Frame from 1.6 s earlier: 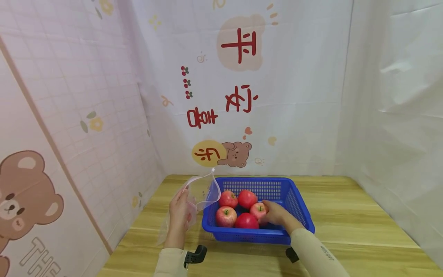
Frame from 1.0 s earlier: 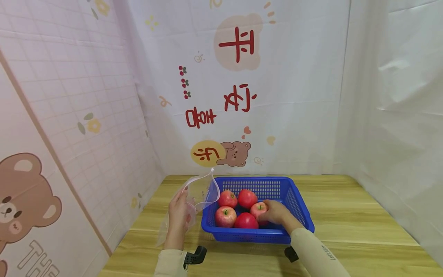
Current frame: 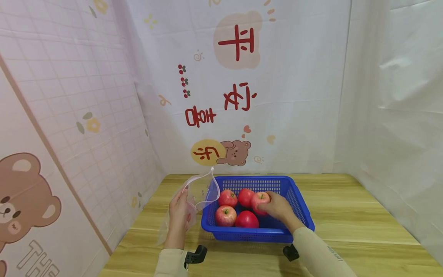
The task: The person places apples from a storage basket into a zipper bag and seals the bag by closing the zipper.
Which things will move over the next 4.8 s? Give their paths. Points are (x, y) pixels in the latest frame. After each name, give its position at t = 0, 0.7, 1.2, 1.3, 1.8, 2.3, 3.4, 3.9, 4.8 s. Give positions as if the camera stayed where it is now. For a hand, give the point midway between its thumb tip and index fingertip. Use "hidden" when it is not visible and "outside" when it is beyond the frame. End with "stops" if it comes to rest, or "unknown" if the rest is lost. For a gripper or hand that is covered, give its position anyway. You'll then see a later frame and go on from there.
pink-red apple: (261, 203) (257, 197) (252, 192) (251, 191) (241, 186) (229, 181) (210, 185) (207, 186) (170, 218)
right hand: (261, 203) (258, 195) (253, 189) (251, 188) (240, 183) (228, 179) (209, 181) stops

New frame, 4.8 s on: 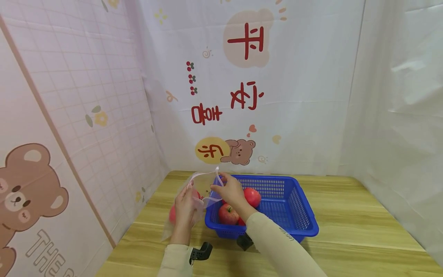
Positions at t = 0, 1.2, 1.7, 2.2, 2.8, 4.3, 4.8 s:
right hand: (215, 180) (234, 178) (245, 178) (253, 179) (260, 188) (257, 209) (255, 213)

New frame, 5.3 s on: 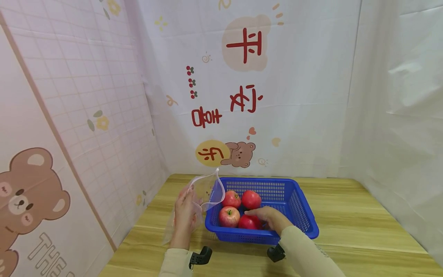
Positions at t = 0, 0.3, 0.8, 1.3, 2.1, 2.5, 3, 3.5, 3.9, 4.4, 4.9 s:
deep red apple: (249, 222) (249, 222) (249, 223) (251, 220) (252, 214) (252, 212) (251, 207) (251, 202) (249, 198) (244, 193) (237, 190)
right hand: (254, 217) (253, 219) (253, 219) (255, 217) (256, 209) (257, 206) (257, 201) (257, 196) (255, 191) (251, 187) (243, 183)

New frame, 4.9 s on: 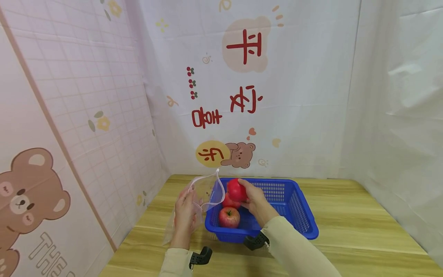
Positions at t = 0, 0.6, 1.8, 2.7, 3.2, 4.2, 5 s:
deep red apple: (237, 190) (230, 188) (213, 187) (196, 205) stops
right hand: (243, 184) (235, 181) (218, 181) (219, 180) (230, 179) (243, 181) (246, 188)

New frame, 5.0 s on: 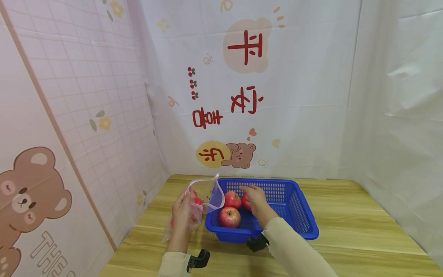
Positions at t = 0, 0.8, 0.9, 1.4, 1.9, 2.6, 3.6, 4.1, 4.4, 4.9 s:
right hand: (247, 188) (246, 194) (246, 195) (244, 198) (242, 202) (237, 206) (228, 217) stops

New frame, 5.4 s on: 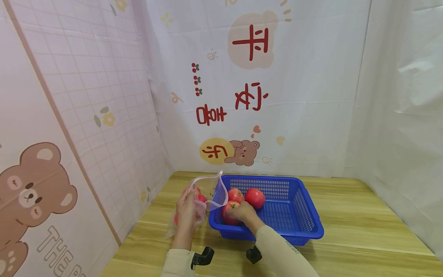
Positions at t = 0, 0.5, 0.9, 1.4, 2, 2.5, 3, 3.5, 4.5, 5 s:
pink-red apple: (233, 212) (234, 207) (237, 204) (242, 201) (245, 194) (242, 190) (235, 188) (227, 188) (215, 190) (213, 191)
right hand: (233, 212) (233, 204) (237, 202) (244, 196) (247, 192) (243, 188) (238, 186) (228, 186) (216, 188) (213, 189)

